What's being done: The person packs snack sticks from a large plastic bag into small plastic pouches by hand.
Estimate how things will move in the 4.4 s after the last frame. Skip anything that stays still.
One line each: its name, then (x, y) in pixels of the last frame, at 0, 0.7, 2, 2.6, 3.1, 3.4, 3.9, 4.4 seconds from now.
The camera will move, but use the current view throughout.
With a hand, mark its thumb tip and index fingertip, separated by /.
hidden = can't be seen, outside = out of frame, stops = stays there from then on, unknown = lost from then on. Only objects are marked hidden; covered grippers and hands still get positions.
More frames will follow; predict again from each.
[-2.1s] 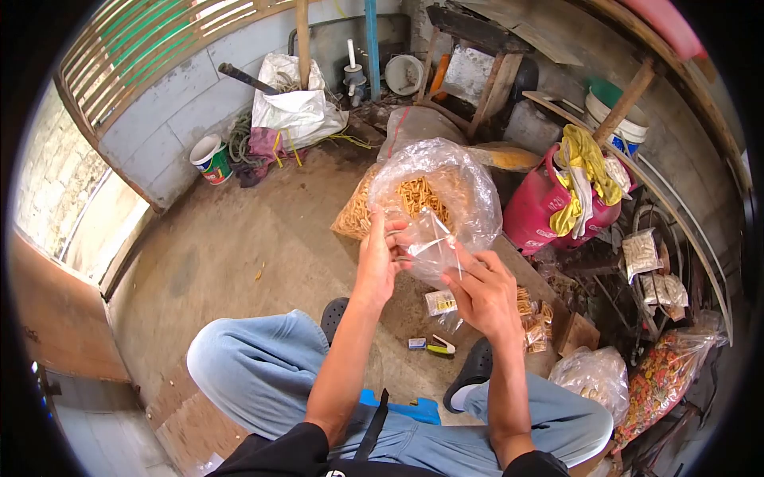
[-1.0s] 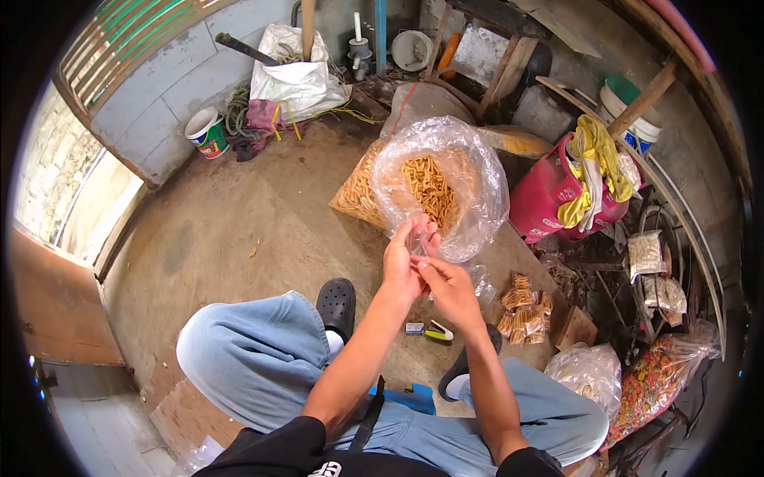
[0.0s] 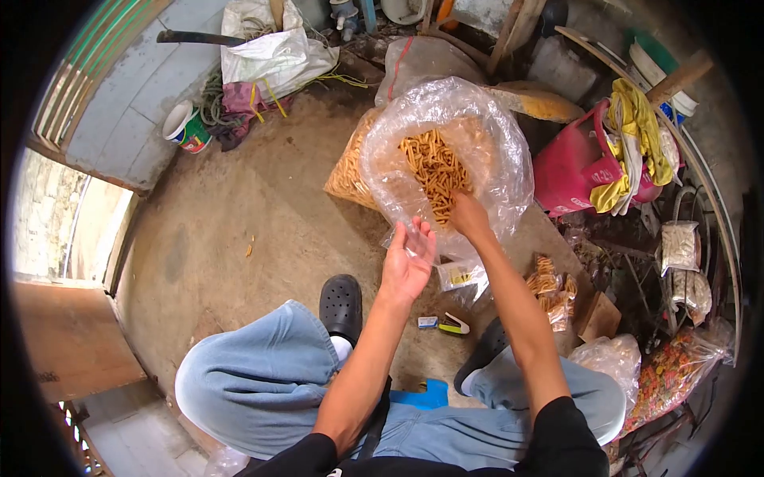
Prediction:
small clear plastic pouch: (409, 241) (405, 242) (396, 229) (398, 244) (393, 261) (404, 257) (433, 253) (428, 252)
curved yellow snack stick: hidden hidden (460, 227) (423, 279) (426, 275) stops
left hand: (399, 222)/(413, 220) (390, 223)/(403, 220) (383, 211)/(400, 206) (375, 226)/(402, 217) (366, 228)/(390, 222) (374, 229)/(392, 221) (395, 240)/(441, 223) (376, 241)/(426, 222)
right hand: (457, 203)/(451, 189) (453, 218)/(450, 215) (480, 232)/(477, 220) (438, 290)/(443, 278) (418, 323)/(422, 304) (423, 309)/(428, 285) (454, 286)/(456, 265) (452, 296)/(458, 274)

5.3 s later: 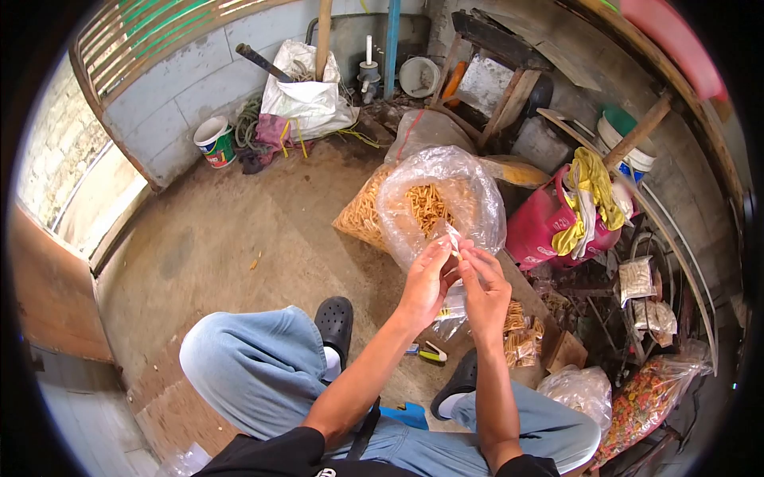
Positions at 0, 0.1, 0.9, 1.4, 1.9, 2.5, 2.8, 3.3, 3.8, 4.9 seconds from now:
small clear plastic pouch: (446, 243) (450, 242) (449, 255) (394, 248) (397, 239) (403, 238) (422, 241) (436, 238) (437, 246) (430, 238)
curved yellow snack stick: (455, 254) (451, 256) (415, 256) (397, 256) (398, 251) (404, 243) (420, 249) (422, 248) hidden hidden
yellow snack stick: hidden hidden hidden hidden hidden (460, 226) (464, 244) (468, 235) (446, 242) (418, 240)
left hand: (446, 243)/(459, 238) (443, 242)/(456, 238) (434, 249)/(447, 248) (389, 234)/(395, 233) (394, 229)/(399, 228) (398, 228)/(403, 229) (409, 229)/(415, 229) (413, 231)/(424, 231) (416, 230)/(426, 229) (390, 233)/(425, 228)
right hand: (464, 266)/(465, 251) (456, 270)/(458, 252) (454, 267)/(451, 253) (461, 250)/(460, 246) (429, 248)/(431, 241) (474, 220)/(469, 219) (486, 241)/(487, 230) (486, 248)/(491, 243) (463, 250)/(470, 244) (433, 261)/(433, 245)

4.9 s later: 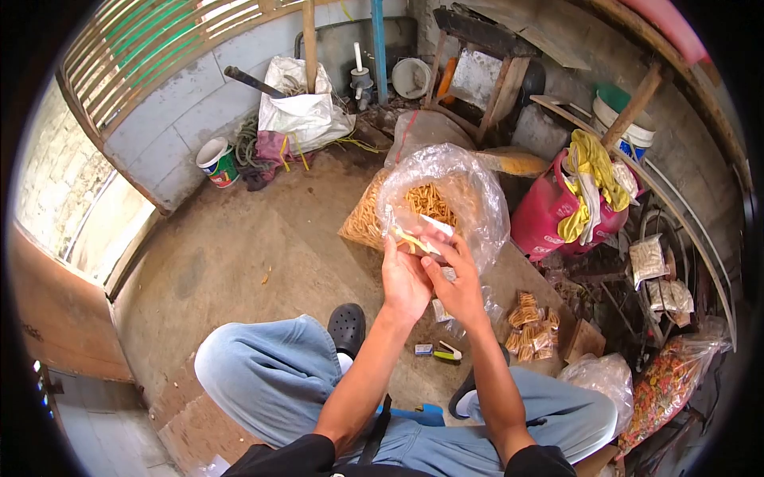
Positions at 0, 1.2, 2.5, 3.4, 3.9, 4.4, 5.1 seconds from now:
small clear plastic pouch: (424, 237) (433, 234) (428, 244) (391, 246) (395, 239) (397, 239) (403, 233)
yellow snack stick: (413, 241) (429, 237) (420, 249) (390, 252) (396, 244) stops
left hand: (385, 237)/(418, 228) (401, 235)/(412, 233) (401, 235)/(414, 235) (381, 240)/(384, 239) (387, 234)/(391, 234) stops
right hand: (429, 261)/(428, 244) (449, 252)/(449, 238) (437, 260)/(438, 248) (456, 239)/(454, 235) (441, 241)/(438, 237) (449, 232)/(450, 231) (475, 217)/(471, 213)

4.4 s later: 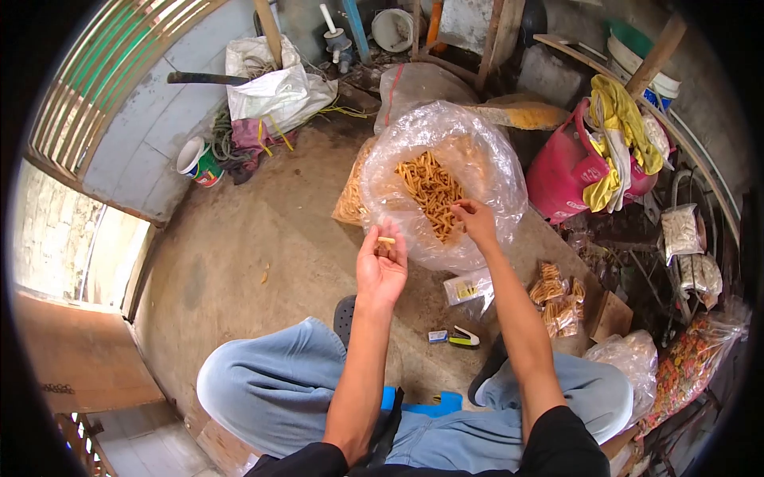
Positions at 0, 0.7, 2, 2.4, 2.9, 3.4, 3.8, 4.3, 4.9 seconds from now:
small clear plastic pouch: (386, 235) (387, 235) (416, 246) (410, 241) (413, 236) (422, 238) (433, 240) (426, 247) (389, 239)
yellow snack stick: (386, 240) (386, 245) (408, 256) (408, 259) hidden hidden hidden hidden hidden
bent yellow snack sticks: hidden (456, 225) (432, 250) (419, 246) (412, 226) (417, 232) (432, 240) (416, 250) (389, 243)
left hand: (372, 228)/(378, 225) (364, 235)/(372, 231) (383, 241)/(396, 240) (381, 241)/(409, 232) (418, 251)/(437, 245) (432, 254)/(439, 244) (405, 243)/(426, 233) (387, 241)/(410, 222) (366, 234)/(384, 224)
right hand: (454, 208)/(455, 206) (477, 213)/(472, 206) (454, 256)/(456, 242) (438, 259)/(441, 241) (442, 259)/(439, 247) (458, 251)/(454, 239) (471, 246)/(468, 236) (446, 255)/(442, 243) (486, 220)/(478, 214)

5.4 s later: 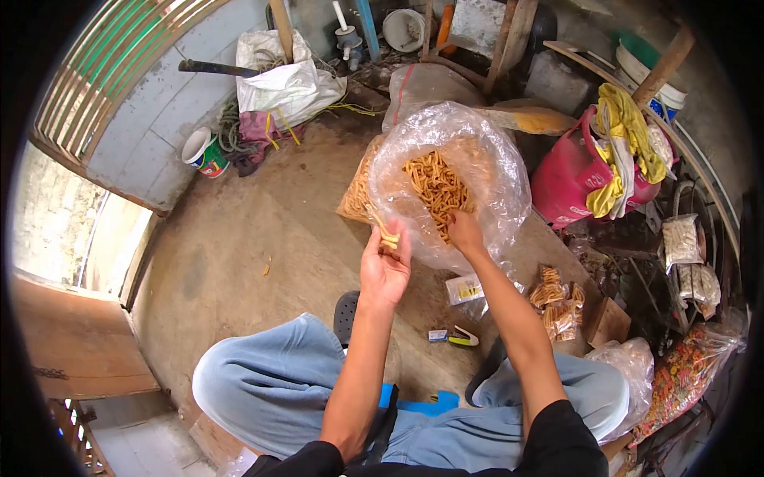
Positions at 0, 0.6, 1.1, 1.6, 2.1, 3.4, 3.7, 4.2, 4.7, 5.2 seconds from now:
small clear plastic pouch: (387, 231) (401, 228) (418, 227) (414, 236) (431, 246) (420, 240) (392, 234) (395, 237) (409, 230) (427, 238)
bent yellow snack sticks: (388, 235) (399, 231) (410, 234) (400, 241) hidden hidden hidden hidden hidden hidden
yellow snack stick: hidden (457, 210) (451, 243) (474, 245) (427, 232) (409, 226) (389, 221) (395, 224) (402, 215) (419, 221)
yellow snack stick: hidden hidden hidden hidden hidden hidden hidden hidden (473, 221) (449, 242)
left hand: (374, 228)/(385, 222) (383, 227)/(395, 220) (395, 234)/(405, 222) (382, 242)/(396, 232) (410, 255)/(427, 240) (396, 242)/(411, 233) (373, 234)/(385, 229) (380, 234)/(392, 224) (377, 231)/(395, 218) (394, 236)/(415, 226)
right hand: (452, 221)/(449, 214) (465, 201)/(470, 190) (484, 246)/(488, 232) (514, 255)/(524, 239) (465, 259)/(469, 244) (480, 235)/(457, 235) (493, 207)/(485, 204) (455, 230)/(452, 226) (501, 218)/(494, 211) (476, 250)/(476, 235)

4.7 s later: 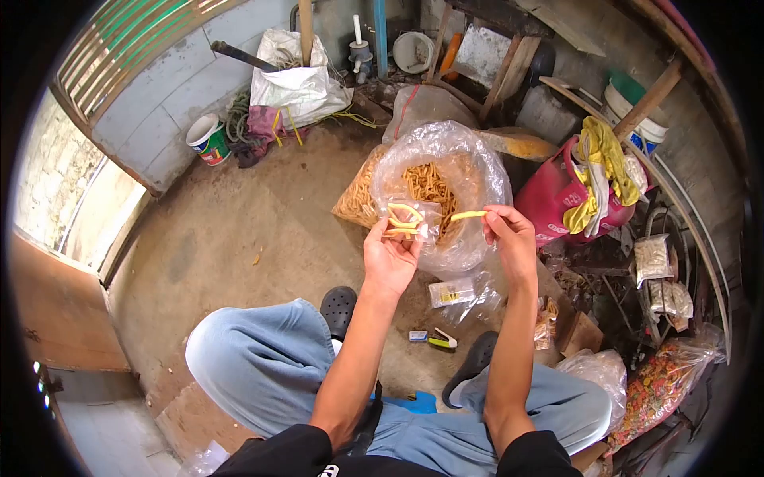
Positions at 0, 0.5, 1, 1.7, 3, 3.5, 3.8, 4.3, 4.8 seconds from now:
small clear plastic pouch: (411, 221) (429, 224) (424, 223) (414, 226) (404, 230) (416, 226) (418, 221) (429, 226) (427, 227)
yellow snack stick: (406, 207) (424, 210) hidden hidden hidden hidden hidden hidden hidden
yellow snack stick: (468, 215) (450, 226) (421, 219) hidden hidden hidden hidden hidden hidden
yellow snack stick: hidden hidden hidden hidden hidden (455, 213) (475, 220) (466, 235) (436, 218)
left hand: (383, 219)/(399, 210) (401, 220)/(420, 213) (397, 221)/(415, 214) (385, 220)/(403, 211) (395, 218)/(400, 218) (398, 219)/(409, 213) (400, 215)/(411, 206) (407, 219)/(412, 202) (409, 225)/(404, 201)
right hand: (491, 214)/(486, 208) (472, 234)/(472, 222) (448, 234)/(447, 228) (453, 235)/(433, 223) (441, 224)/(436, 213) (459, 210)/(460, 201) (499, 212)/(493, 205) (490, 240)/(491, 228) (460, 239)/(461, 234)

